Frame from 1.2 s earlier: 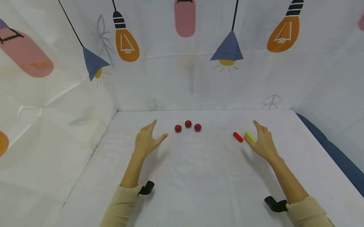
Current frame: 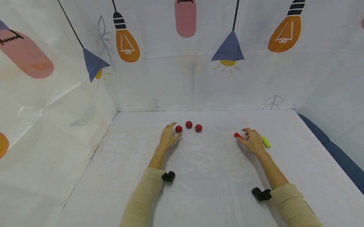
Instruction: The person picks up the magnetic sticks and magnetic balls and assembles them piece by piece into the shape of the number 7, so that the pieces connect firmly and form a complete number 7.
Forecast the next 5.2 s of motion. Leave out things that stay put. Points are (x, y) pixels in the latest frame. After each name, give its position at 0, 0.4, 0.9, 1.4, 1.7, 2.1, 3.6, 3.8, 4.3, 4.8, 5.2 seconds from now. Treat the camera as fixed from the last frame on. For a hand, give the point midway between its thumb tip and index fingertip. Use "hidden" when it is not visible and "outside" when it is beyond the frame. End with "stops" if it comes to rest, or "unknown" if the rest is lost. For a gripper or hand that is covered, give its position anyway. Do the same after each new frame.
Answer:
red magnetic ball: (179, 129) (179, 129) (179, 129) (178, 130) (179, 131) (180, 133) (186, 138) (187, 138) stops
red magnetic stick: (238, 136) (239, 136) (239, 136) (238, 135) (236, 134) (232, 136) (212, 138) (211, 138) (207, 139) (204, 139) (201, 139)
left hand: (179, 128) (180, 128) (181, 129) (179, 130) (179, 132) (181, 134) (187, 139) stops
right hand: (243, 135) (241, 136) (240, 137) (239, 136) (238, 136) (234, 137) (213, 140) (212, 140) (207, 142) (203, 142) (202, 141)

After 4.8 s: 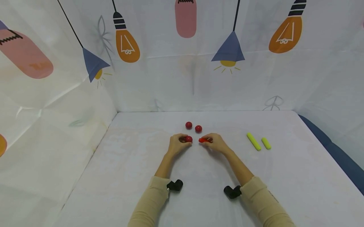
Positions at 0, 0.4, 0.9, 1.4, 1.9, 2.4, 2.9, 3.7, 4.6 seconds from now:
right hand: (203, 142) (202, 142) (199, 142) (197, 143) (197, 143) (196, 143) (196, 143) (197, 142) (202, 137)

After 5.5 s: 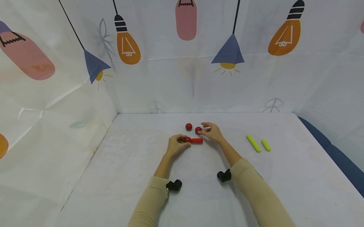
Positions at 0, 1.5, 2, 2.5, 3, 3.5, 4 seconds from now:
red magnetic ball: (198, 130) (203, 132) (210, 134) (212, 138) (211, 140) (210, 141) (208, 141)
right hand: (201, 128) (203, 131) (210, 135) (213, 139) (212, 141) (211, 142) (209, 142)

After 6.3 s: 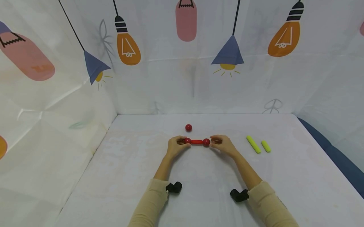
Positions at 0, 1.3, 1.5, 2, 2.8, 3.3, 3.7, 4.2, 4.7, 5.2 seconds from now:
long yellow-green magnetic stick: (254, 144) (254, 144) (254, 144) (254, 144) (251, 142) (247, 144) (242, 145) (233, 147) (225, 151) (218, 153)
right hand: (212, 142) (248, 139) (253, 138) (256, 142) (254, 143) (249, 141) (244, 143) (236, 145) (228, 149) (221, 152)

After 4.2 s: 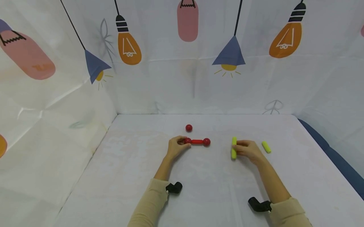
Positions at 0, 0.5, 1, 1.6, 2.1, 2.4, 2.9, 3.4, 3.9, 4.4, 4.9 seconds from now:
long yellow-green magnetic stick: (234, 148) (226, 152) (219, 155) (214, 156) (208, 155) (207, 155) stops
right hand: (237, 146) (228, 150) (221, 153) (215, 154) (211, 152) (208, 152) stops

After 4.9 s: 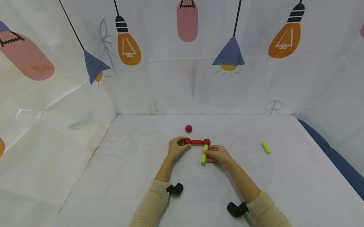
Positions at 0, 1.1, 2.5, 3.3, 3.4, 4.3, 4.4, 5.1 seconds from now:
left hand: (190, 143) (185, 140) (205, 153) stops
right hand: (206, 152) (206, 152) (207, 151) (213, 153) (216, 153) (256, 142) (258, 142) (271, 143)

